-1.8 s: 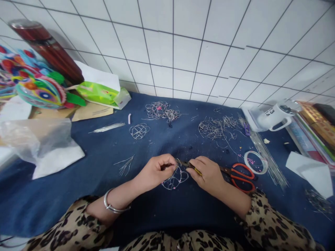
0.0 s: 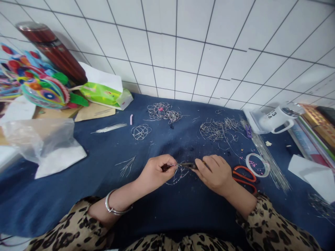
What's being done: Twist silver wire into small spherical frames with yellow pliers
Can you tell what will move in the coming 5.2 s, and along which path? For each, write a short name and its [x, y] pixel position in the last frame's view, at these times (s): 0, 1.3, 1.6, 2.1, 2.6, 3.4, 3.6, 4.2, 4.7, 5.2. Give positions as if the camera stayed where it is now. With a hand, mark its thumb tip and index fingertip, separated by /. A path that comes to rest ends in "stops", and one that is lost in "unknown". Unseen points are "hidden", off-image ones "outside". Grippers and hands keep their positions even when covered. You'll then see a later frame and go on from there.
yellow-handled pliers: [193, 167] [194, 165] [194, 164] [194, 164] [193, 167] [193, 166] [193, 167] [193, 167] [194, 165] [196, 161]
right hand: [197, 171]/[195, 161] [199, 167]/[198, 160] [199, 167]/[198, 159] [198, 167]/[198, 160] [197, 169]/[195, 161] [198, 167]/[196, 161] [199, 167]/[196, 161] [197, 167]/[195, 161] [193, 168]/[194, 164] [197, 164]/[196, 158]

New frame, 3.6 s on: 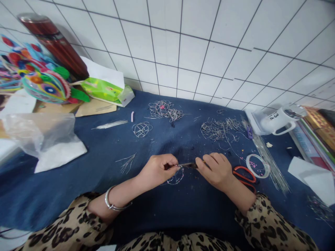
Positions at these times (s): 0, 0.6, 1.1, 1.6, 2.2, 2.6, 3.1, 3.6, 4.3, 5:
right hand: [199, 166]/[197, 160] [198, 166]/[197, 160] [193, 167]/[195, 163] [198, 163]/[198, 157] [195, 173]/[197, 169] [194, 173]/[196, 168] [194, 173]/[195, 167] [194, 173]/[195, 165] [195, 172]/[196, 168] [194, 173]/[194, 168]

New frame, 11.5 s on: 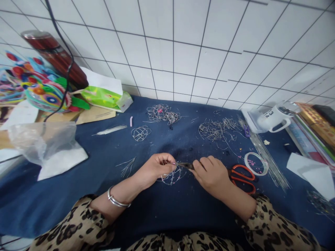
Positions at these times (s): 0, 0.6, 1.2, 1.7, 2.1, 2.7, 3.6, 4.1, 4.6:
right hand: [194, 171]/[195, 163] [192, 170]/[193, 165] [191, 171]/[193, 168] [191, 173]/[193, 174] [191, 173]/[193, 176] [191, 174]/[194, 171] stops

